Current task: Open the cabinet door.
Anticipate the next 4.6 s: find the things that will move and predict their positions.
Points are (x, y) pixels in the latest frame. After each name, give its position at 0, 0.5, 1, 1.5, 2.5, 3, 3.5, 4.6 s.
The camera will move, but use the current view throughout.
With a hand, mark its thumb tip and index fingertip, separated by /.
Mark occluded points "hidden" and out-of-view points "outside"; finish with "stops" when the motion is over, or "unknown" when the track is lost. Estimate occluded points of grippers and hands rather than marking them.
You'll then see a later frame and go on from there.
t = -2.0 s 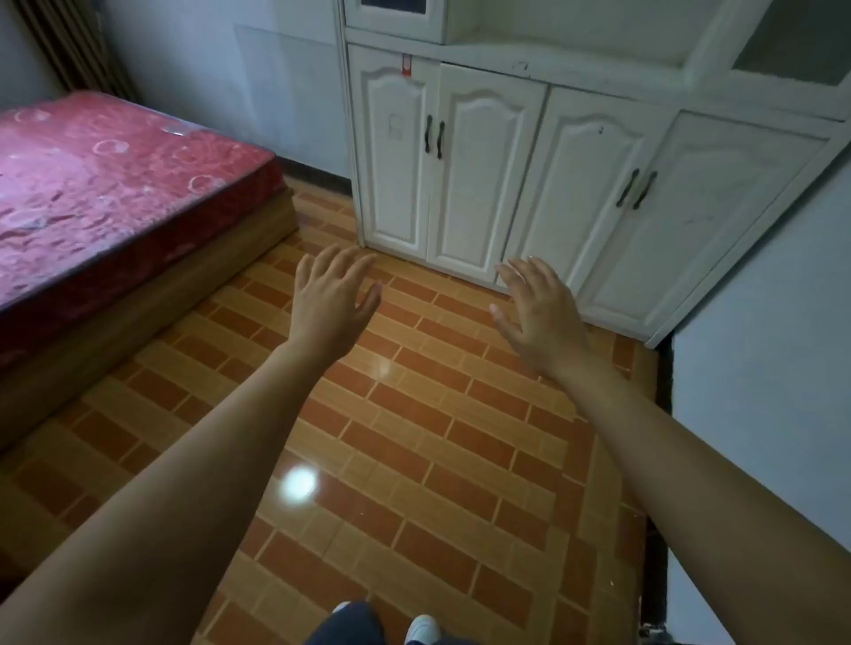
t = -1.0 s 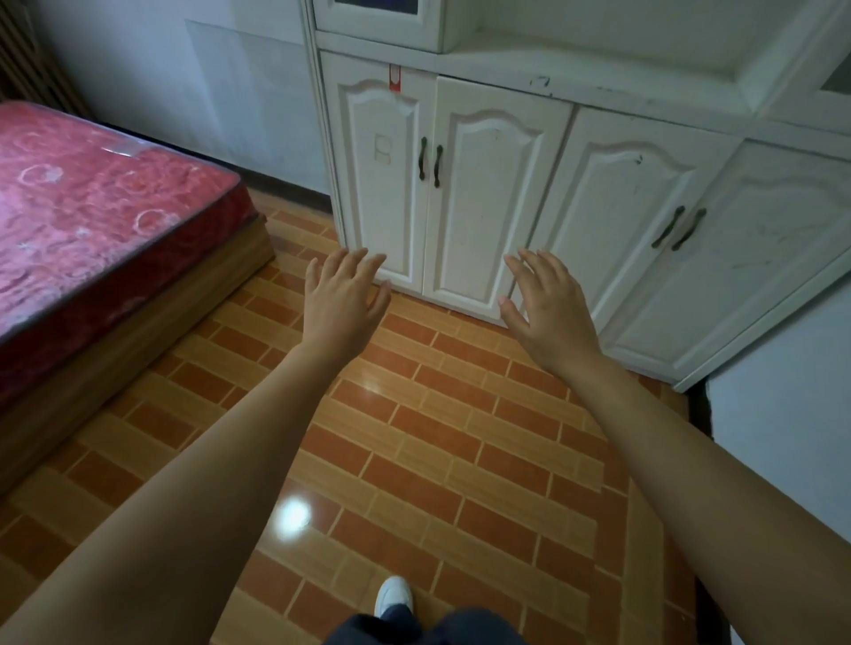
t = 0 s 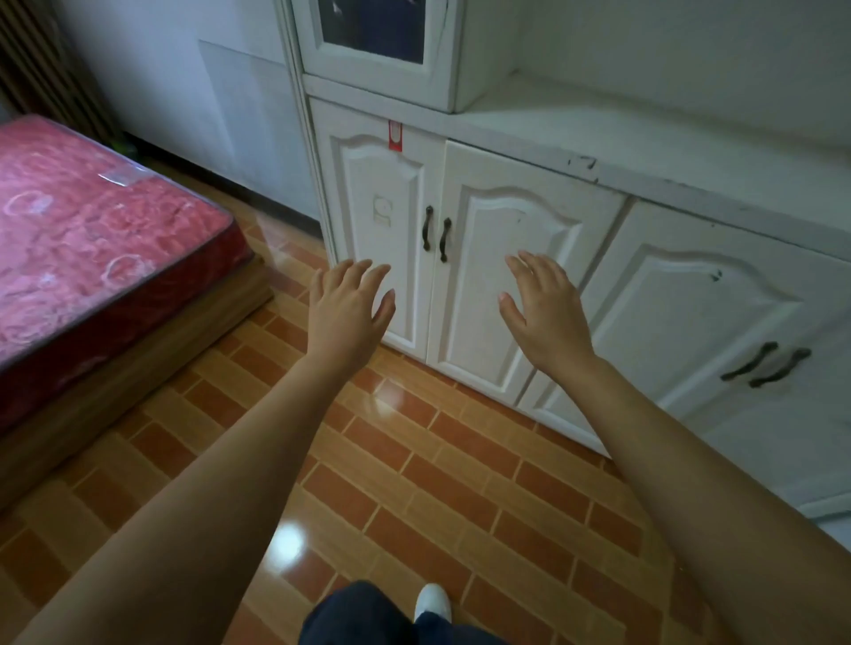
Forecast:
white cabinet door with glass pane: (376, 43) (376, 43) (376, 43) (376, 43) (376, 43) (376, 43) outside outside
left hand: (389, 290)/(384, 264) (393, 195)/(387, 177) (399, 153)/(396, 137) (403, 128)/(399, 110) outside outside outside (344, 5)/outside
right hand: (502, 291)/(512, 258) (477, 204)/(485, 179) (458, 163)/(468, 144) (463, 136)/(472, 118) outside outside outside outside

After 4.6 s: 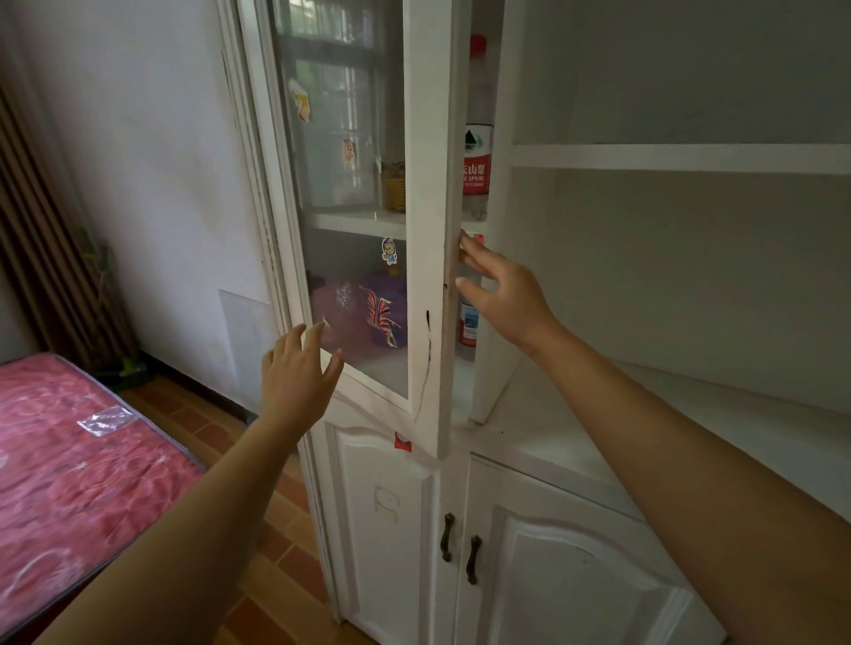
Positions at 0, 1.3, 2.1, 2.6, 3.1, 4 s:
white cabinet door with glass pane: (356, 193) (278, 226) (205, 221) (155, 218) (134, 218) (111, 216)
left hand: (339, 350)/(319, 325) (269, 387)/(249, 353) (243, 421)/(211, 385) (132, 425)/(99, 397) (69, 417)/(38, 383) (18, 404)/outside
right hand: (456, 277)/(461, 229) (362, 312)/(316, 251) (271, 318)/(249, 257) (276, 346)/(259, 290) (253, 362)/(236, 309) (287, 384)/(281, 343)

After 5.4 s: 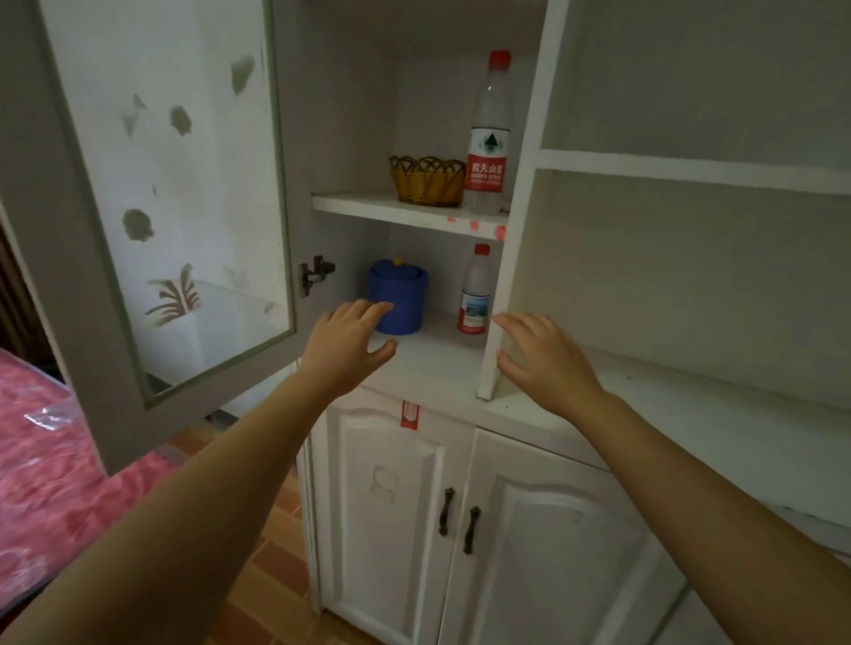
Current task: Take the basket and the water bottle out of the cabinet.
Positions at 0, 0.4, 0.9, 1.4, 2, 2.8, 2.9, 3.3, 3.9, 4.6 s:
yellow woven basket: (428, 181) (428, 181) (428, 181) (428, 181) (428, 181) (432, 182) (432, 181) (424, 179) (407, 174) (380, 162)
water bottle with red cap and red-white label: (489, 140) (489, 140) (489, 140) (489, 140) (489, 140) (487, 138) (490, 138) (494, 140) (488, 135) (506, 124)
left hand: (395, 337)/(388, 299) (407, 283)/(398, 253) (403, 244)/(396, 216) (397, 218)/(400, 197) (385, 191)/(381, 169) (417, 190)/(407, 157) (416, 189)/(405, 159) (413, 186)/(405, 162) (400, 179)/(392, 152) (368, 176)/(358, 141)
right hand: (500, 350)/(493, 314) (508, 312)/(499, 271) (490, 265)/(486, 224) (452, 237)/(464, 207) (453, 191)/(469, 172) (460, 178)/(496, 160) (462, 179)/(499, 158) (459, 182)/(493, 171) (457, 181)/(495, 166) (445, 186)/(501, 163)

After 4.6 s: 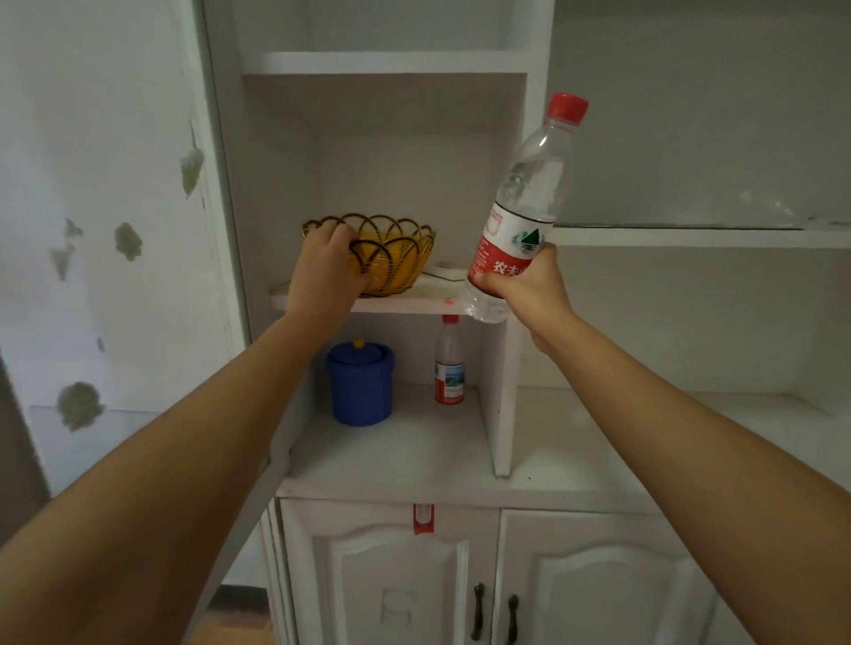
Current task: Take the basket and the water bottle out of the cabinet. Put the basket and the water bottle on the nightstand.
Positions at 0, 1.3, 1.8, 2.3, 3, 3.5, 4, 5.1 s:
yellow woven basket: (372, 254) outside hidden hidden hidden hidden hidden hidden
water bottle with red cap and red-white label: (523, 213) outside outside hidden hidden hidden hidden hidden
left hand: (372, 273)/(353, 237) outside unknown
right hand: (471, 277)/(515, 247) outside unknown

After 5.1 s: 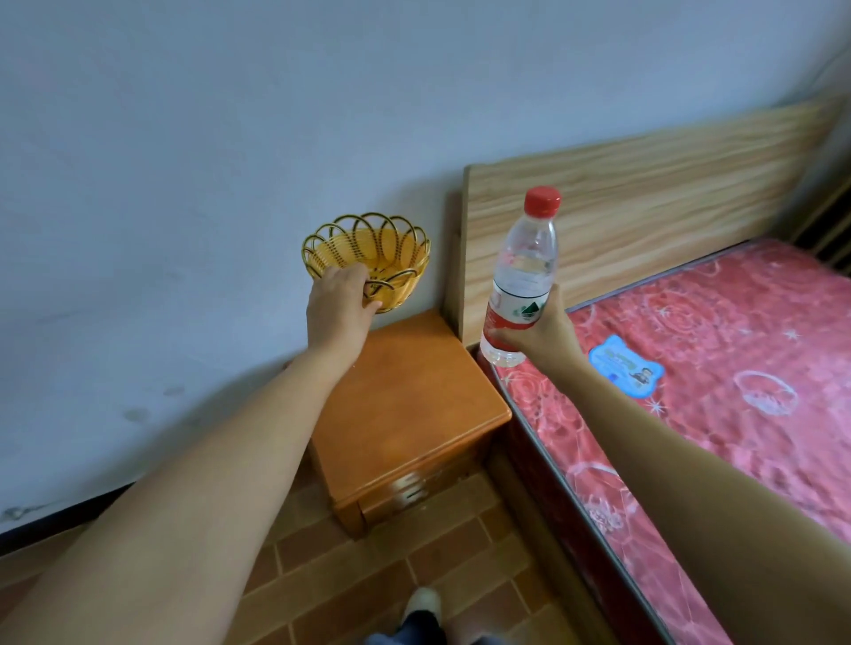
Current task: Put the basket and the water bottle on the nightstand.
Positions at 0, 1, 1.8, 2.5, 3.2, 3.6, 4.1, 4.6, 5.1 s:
yellow woven basket: (367, 262) (356, 297) (363, 342) (369, 354) stops
water bottle with red cap and red-white label: (521, 279) (474, 261) (446, 308) (438, 317) stops
left hand: (378, 302)/(366, 288) (393, 312)/(385, 306) (389, 358)/(383, 355) (392, 375)/(386, 370) (388, 385)/(381, 375) (379, 383)/(376, 377) (384, 383)/(373, 368) (374, 316)/(358, 305) (360, 254)/(338, 243)
right hand: (486, 331)/(515, 296) (462, 303)/(469, 289) (436, 335)/(448, 315) (430, 344)/(442, 324) (428, 344)/(439, 321) (426, 343)/(437, 320) (430, 343)/(450, 317) (448, 300)/(455, 277) (448, 226)/(444, 202)

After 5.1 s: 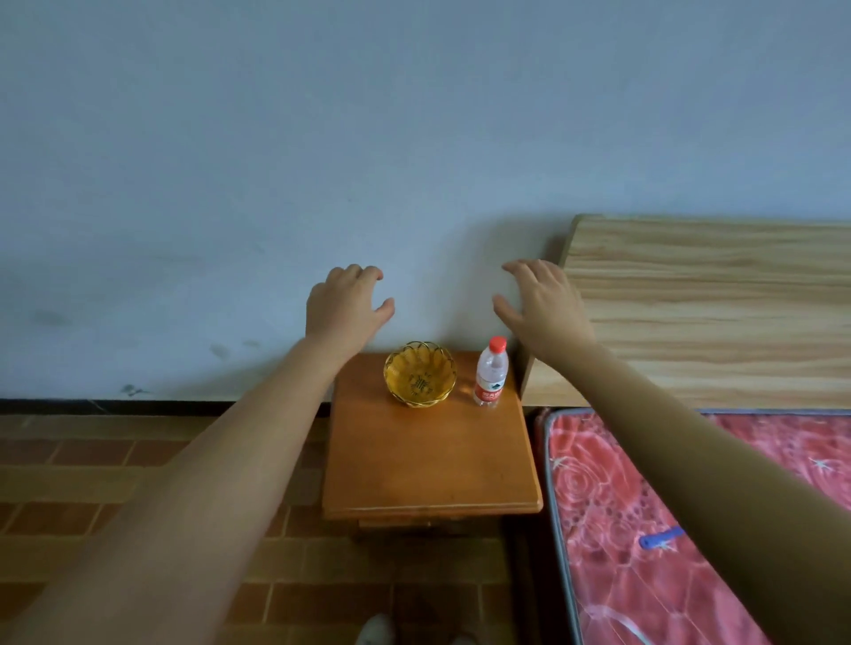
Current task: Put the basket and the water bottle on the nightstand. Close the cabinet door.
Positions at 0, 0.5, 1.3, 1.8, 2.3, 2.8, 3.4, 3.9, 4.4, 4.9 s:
left hand: (390, 296)/(377, 276) (334, 267)/(315, 244) outside unknown
right hand: (498, 294)/(507, 263) (450, 262)/(458, 229) outside unknown

